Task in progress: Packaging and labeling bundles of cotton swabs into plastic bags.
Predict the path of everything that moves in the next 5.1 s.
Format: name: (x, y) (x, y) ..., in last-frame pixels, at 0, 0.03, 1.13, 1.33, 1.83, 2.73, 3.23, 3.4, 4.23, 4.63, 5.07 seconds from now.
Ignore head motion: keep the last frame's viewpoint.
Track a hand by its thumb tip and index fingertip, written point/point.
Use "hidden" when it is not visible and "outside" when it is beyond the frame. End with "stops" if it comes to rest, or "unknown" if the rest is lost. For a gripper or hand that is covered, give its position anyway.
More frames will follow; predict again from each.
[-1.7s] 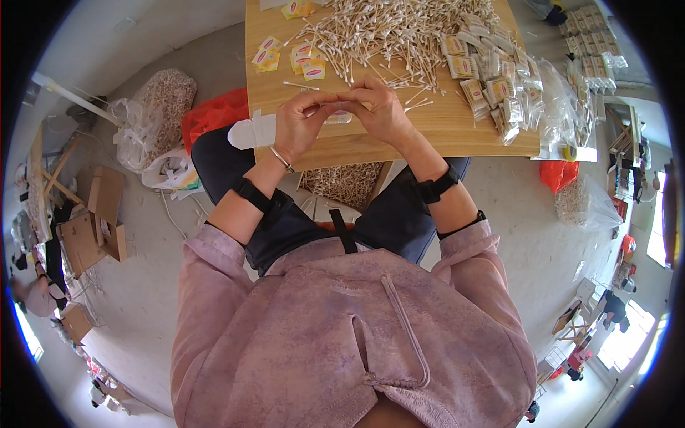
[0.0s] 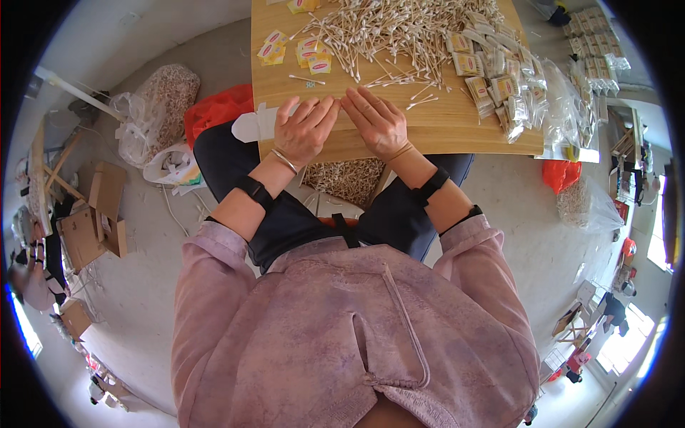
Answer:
left hand: (327, 116)/(334, 104) (327, 117)/(334, 104) (335, 110)/(335, 109) (333, 109)/(333, 111) (342, 109)/(339, 101) (331, 120)/(338, 108) (327, 116)/(337, 112) (335, 123)/(336, 116) (341, 123)/(338, 118) (340, 117)/(340, 116) (331, 119)/(337, 110)
right hand: (358, 117)/(346, 100) (358, 118)/(347, 100) (350, 111)/(341, 108) (350, 108)/(340, 106) (352, 107)/(345, 100) (361, 118)/(349, 102) (352, 116)/(346, 105) (352, 119)/(349, 111) (353, 119)/(345, 117) (351, 116)/(343, 113) (356, 119)/(350, 104)

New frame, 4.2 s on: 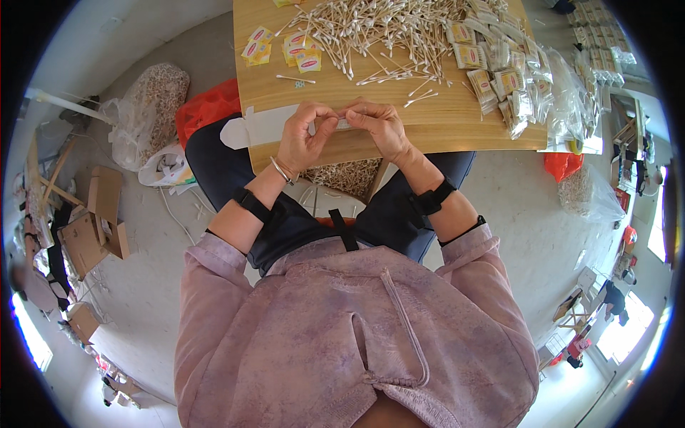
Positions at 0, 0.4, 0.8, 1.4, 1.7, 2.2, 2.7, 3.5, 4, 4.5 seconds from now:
clear bag filled with cotton swabs: (339, 122) (338, 119) (338, 119) (337, 125) hidden hidden hidden hidden (338, 124) (341, 181)
left hand: (336, 123)/(333, 117) (334, 116)/(334, 114) (324, 119)/(331, 110) (325, 134)/(334, 121) (328, 129)/(336, 121) (327, 130)/(333, 123) (326, 123)/(334, 116) (325, 120)/(334, 114) (311, 112)/(288, 69) (360, 190)/(365, 156)
right hand: (348, 118)/(339, 116) (345, 115)/(337, 111) (351, 117)/(344, 102) (356, 125)/(344, 109) (356, 125)/(343, 108) (356, 126)/(343, 110) (356, 122)/(342, 104) (357, 119)/(343, 102) (355, 89)/(347, 97) (345, 113)/(320, 121)

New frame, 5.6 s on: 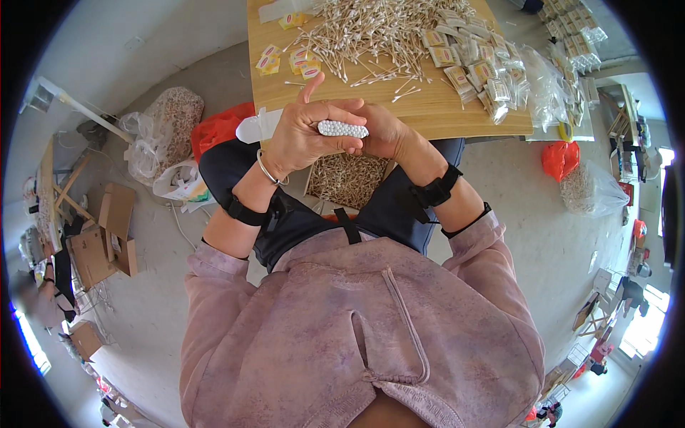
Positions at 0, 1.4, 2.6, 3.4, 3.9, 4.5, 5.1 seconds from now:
clear bag filled with cotton swabs: (342, 129) (492, 50) (472, 48) stops
empty clear plastic bag: hidden hidden outside (246, 107) (235, 118) (232, 116) (224, 124)
left hand: (359, 148)/(362, 129) (342, 129)/(345, 115) (312, 126)/(310, 122) (255, 119)/(251, 118) (245, 124)/(244, 119) (242, 126)/(239, 128) (239, 138)/(238, 141)
right hand: (340, 107)/(321, 117) (488, 64)/(490, 73) (302, 15)/(309, 13) (266, 118)/(270, 116) (250, 127)/(261, 119) (242, 116)/(245, 115) (243, 123)/(243, 126)

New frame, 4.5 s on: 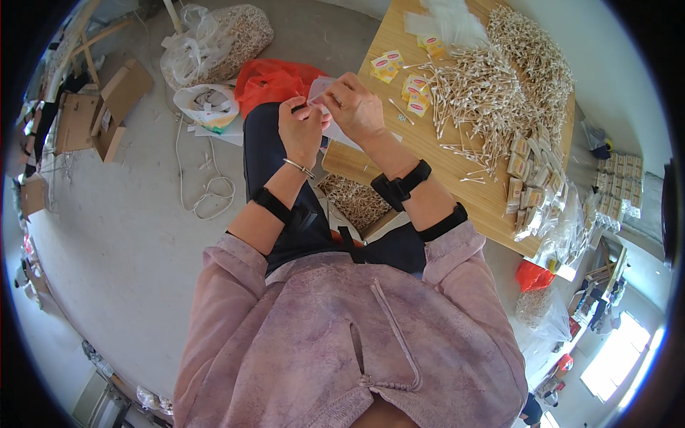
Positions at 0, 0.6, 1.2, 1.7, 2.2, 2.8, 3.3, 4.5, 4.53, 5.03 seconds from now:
empty clear plastic bag: (320, 92) (302, 89) (301, 104) (303, 105) (312, 113) (318, 110) (316, 116) stops
single cotton swab: (401, 111) (401, 111) (401, 111) (401, 111) (401, 111) (401, 111) (401, 111) hidden hidden (400, 151)
left hand: (319, 105)/(312, 102) (303, 110)/(300, 111) (310, 126)/(308, 123) (309, 127)/(307, 123) (307, 119)/(308, 118) (323, 127)/(305, 119) (324, 126)/(295, 120) (380, 139)/(389, 112) (381, 140)/(391, 116) (386, 152)/(390, 147)
right hand: (328, 97)/(331, 98) (319, 101)/(317, 103) (322, 105)/(319, 105) (324, 108)/(321, 110) (328, 111)/(323, 114) (330, 107)/(333, 105) (337, 106)/(336, 104) (401, 134)/(405, 133) (400, 138)/(405, 137) (430, 124)/(440, 126)

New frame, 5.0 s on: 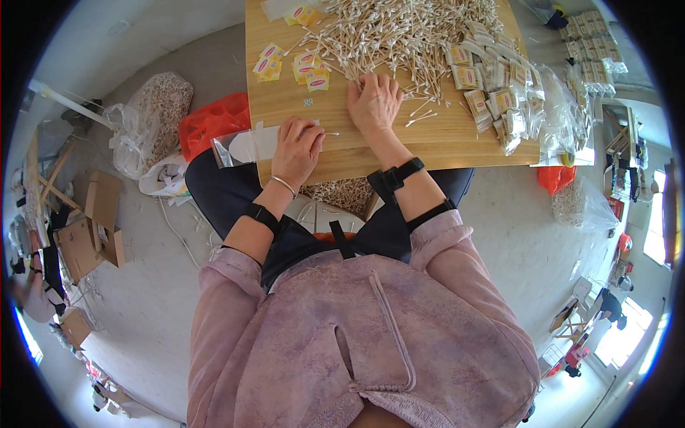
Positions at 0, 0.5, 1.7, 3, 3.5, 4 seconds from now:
bundle of cotton swabs: (364, 77) (329, 104) (331, 113) (328, 114) (320, 119) (325, 121)
left hand: (321, 137)/(321, 131) (318, 131)/(308, 107) (321, 132)/(307, 106) (324, 135)/(309, 108) (324, 134)/(304, 102) (324, 136)/(310, 106)
right hand: (350, 85)/(362, 82) (346, 120)/(342, 110) (353, 87)/(352, 85) (341, 113)/(344, 101) (332, 111)/(331, 107) (348, 115)/(345, 102)

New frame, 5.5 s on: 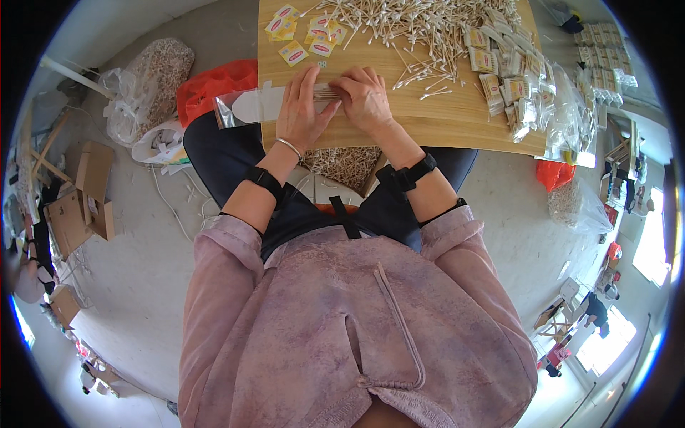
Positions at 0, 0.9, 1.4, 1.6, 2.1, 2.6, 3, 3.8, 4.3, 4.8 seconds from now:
bundle of cotton swabs: (325, 93) (320, 99) (324, 99) (322, 98) (313, 99) (315, 99) (315, 102) (321, 101) stops
small bunch of loose cotton swabs: hidden hidden hidden hidden hidden hidden hidden (365, 65) (348, 73) (365, 69)
left hand: (335, 103)/(317, 66) (308, 102)/(305, 73) (303, 98)/(297, 73) (304, 96)/(298, 73) (287, 95)/(287, 73) (279, 96)/(286, 74) (299, 93)/(301, 76) (319, 105)/(317, 89) stops
right hand: (342, 89)/(336, 81) (319, 133)/(334, 88) (342, 109)/(352, 70) (338, 111)/(345, 71) (329, 115)/(328, 79) (329, 110)/(334, 70) (332, 111)/(335, 80) (366, 79)/(369, 78) (357, 85)/(358, 78) (376, 72)/(377, 67)

